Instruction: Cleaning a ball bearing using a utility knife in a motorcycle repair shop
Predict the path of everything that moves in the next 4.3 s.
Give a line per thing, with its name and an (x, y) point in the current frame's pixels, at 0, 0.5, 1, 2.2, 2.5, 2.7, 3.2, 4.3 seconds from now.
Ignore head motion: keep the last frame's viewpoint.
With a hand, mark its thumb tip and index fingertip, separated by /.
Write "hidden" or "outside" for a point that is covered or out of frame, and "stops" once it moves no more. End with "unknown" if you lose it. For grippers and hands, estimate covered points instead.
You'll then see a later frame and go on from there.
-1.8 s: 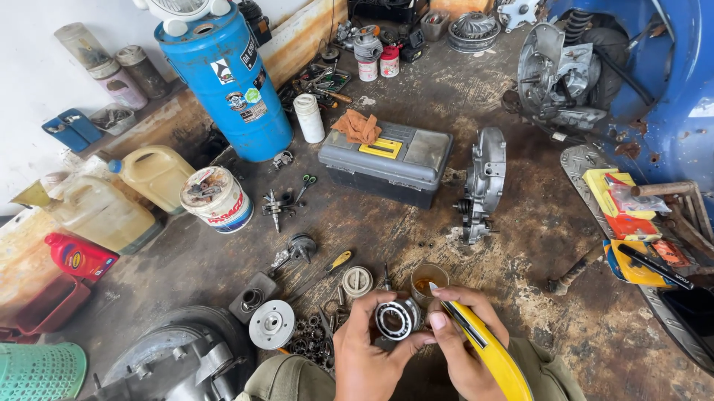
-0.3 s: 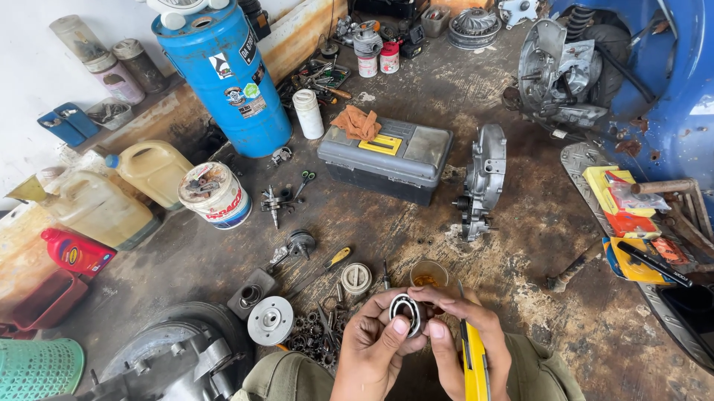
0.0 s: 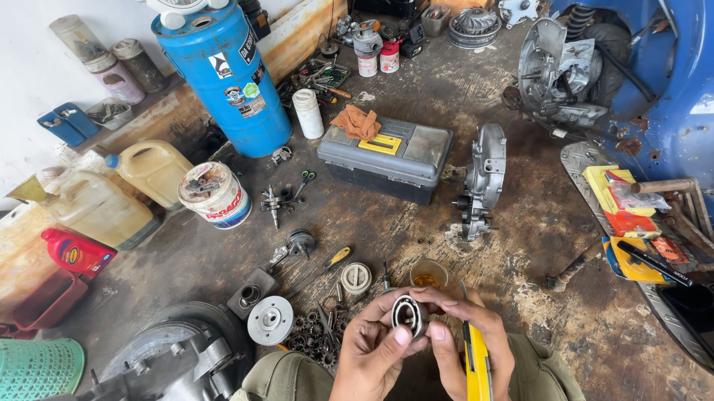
steel ball bearing: (408, 317) (413, 322) (411, 324) (417, 328) stops
yellow and grey utility knife: (476, 356) (506, 343) (542, 349) (517, 343) (523, 348) (528, 343) (515, 338) (513, 339)
left hand: (404, 331)/(410, 293) (424, 349)/(407, 300) (430, 353)/(402, 297) (438, 364)/(405, 311) (438, 365)/(410, 308) (437, 366)/(413, 308) (437, 361)/(415, 309) (429, 355)/(420, 304)
right hand: (430, 331)/(447, 308) (485, 322)/(495, 282) (481, 321)/(489, 297) (443, 334)/(450, 312) (444, 338)/(454, 316) (451, 335)/(461, 313) (439, 334)/(449, 312) (437, 335)/(445, 315)

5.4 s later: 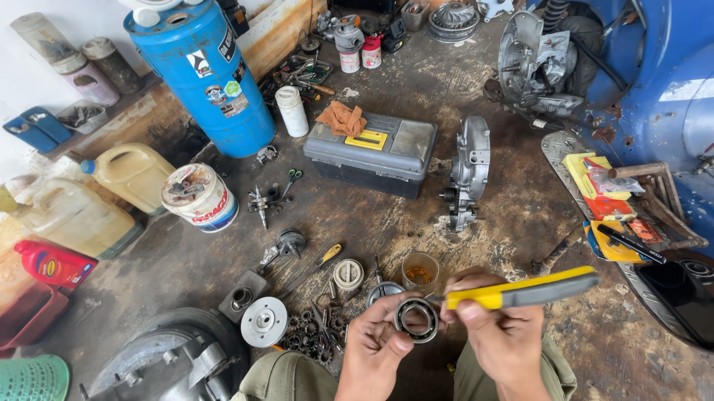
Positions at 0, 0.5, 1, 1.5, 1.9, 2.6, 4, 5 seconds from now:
steel ball bearing: (416, 320) (387, 307) (379, 314) (373, 316) (383, 316) (398, 302) (384, 301) (395, 311)
yellow and grey utility knife: (518, 292) (511, 284) (481, 290) (460, 338) (436, 337) (453, 330) (479, 331) (439, 342)
left hand: (412, 338)/(420, 296) (373, 299)/(393, 290) (399, 304)/(400, 307) (342, 297)/(361, 298) (339, 303)/(366, 288) (382, 299)/(398, 282) (390, 304)/(358, 272) (396, 310)/(371, 275)
right hand: (463, 307)/(458, 288) (463, 298)/(460, 283) (435, 308)/(433, 295) (424, 312)/(425, 289) (385, 350)/(406, 307) (406, 327)/(428, 294) (443, 303)/(453, 287) (397, 340)/(425, 320)

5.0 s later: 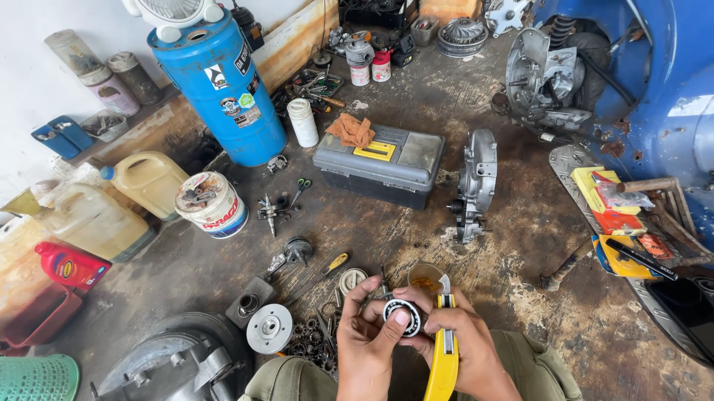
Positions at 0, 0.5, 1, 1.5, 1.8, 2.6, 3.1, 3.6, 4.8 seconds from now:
steel ball bearing: (402, 319) (399, 313) (396, 321) (399, 316) (372, 294) (379, 285) (384, 286) (387, 287) (403, 308)
yellow and grey utility knife: (445, 351) (465, 342) (456, 297) (488, 286) (529, 262) (415, 268) (416, 268) (417, 262) hidden
left hand: (403, 318)/(379, 282) (409, 324)/(401, 304) (400, 321)/(395, 316) (405, 316)/(399, 307) (381, 299)/(370, 288) (385, 285)/(377, 278) (390, 284)/(383, 279) (399, 295)/(388, 273) (418, 318)/(413, 300)
right hand: (404, 348)/(431, 328) (426, 322)/(440, 311) (433, 289)/(444, 276) (465, 267)/(463, 266) (497, 252)/(477, 235) (445, 283)/(423, 266) (436, 280)/(423, 256) (427, 261)/(422, 225) (422, 336)/(406, 278)

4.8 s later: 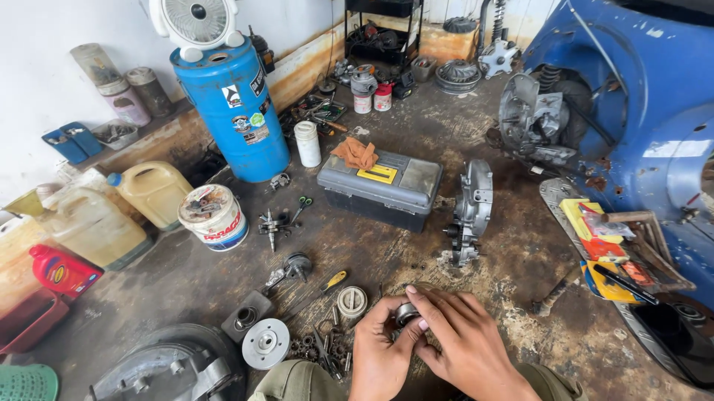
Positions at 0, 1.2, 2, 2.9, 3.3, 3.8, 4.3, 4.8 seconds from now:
steel ball bearing: (408, 315) (394, 301) (396, 305) (413, 303) (430, 313) (432, 316) (298, 334) (283, 337)
left hand: (422, 326)/(418, 308) (404, 302)/(400, 297) (404, 307)/(398, 298) (416, 305)/(416, 287) (442, 337)/(432, 281) (430, 328)/(438, 289) (329, 332)/(295, 306) (276, 347)/(294, 320)
right hand: (426, 344)/(413, 285) (431, 334)/(415, 286) (428, 339)/(447, 291) (420, 318)/(416, 288) (429, 312)/(421, 307) (432, 321)/(423, 307) (431, 298)/(420, 299) (412, 308)/(402, 304)

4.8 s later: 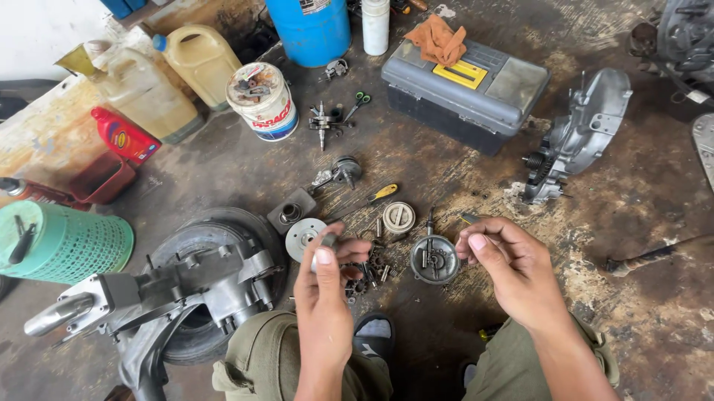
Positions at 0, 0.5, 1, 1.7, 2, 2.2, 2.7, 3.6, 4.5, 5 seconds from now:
steel ball bearing: (329, 242) (428, 247) (474, 246) (464, 241) (447, 228) (462, 231) (462, 239) (463, 237) (479, 249) (459, 240)
left hand: (322, 251)/(342, 226) (439, 254)/(435, 245) (482, 255)/(476, 247) (477, 248)/(473, 241) (460, 233)/(449, 229) (474, 234)/(463, 235) (478, 243)/(471, 239) (479, 243)/(469, 236) (486, 256)/(484, 242) (473, 249)/(467, 236)
right hand: (476, 242)/(464, 235) (463, 278)/(449, 230) (481, 296)/(493, 239) (468, 292)/(490, 241) (502, 265)/(555, 194) (533, 231)/(518, 225) (475, 280)/(484, 225) (489, 279)/(491, 269) (472, 279)/(480, 229) (486, 283)/(512, 277)

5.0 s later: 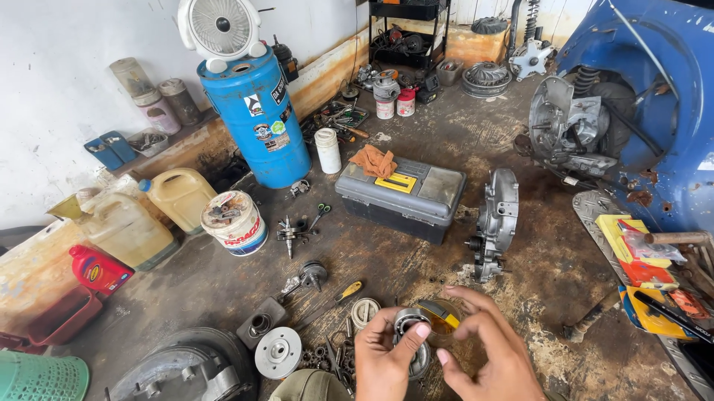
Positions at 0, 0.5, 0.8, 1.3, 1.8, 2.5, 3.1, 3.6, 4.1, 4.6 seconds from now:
steel ball bearing: (411, 324) (402, 322) (396, 316) (414, 325) (422, 331) (415, 327) (421, 327) (423, 332) (421, 327) (423, 321)
left hand: (424, 330)/(417, 319) (410, 323)/(409, 319) (399, 314)/(402, 314) (413, 318)/(422, 318) (420, 327)/(429, 319) (417, 322)/(422, 319) (419, 329)/(424, 322) (429, 336)/(423, 329) (426, 332)/(424, 321) (416, 323)/(420, 307)
right hand: (442, 361)/(459, 350) (467, 353)/(482, 313) (494, 344)/(495, 324) (480, 335)/(483, 290) (448, 357)/(435, 294) (459, 344)/(446, 289) (418, 355)/(421, 309) (423, 355)/(421, 305) (421, 347)/(420, 303) (422, 334)/(420, 301)

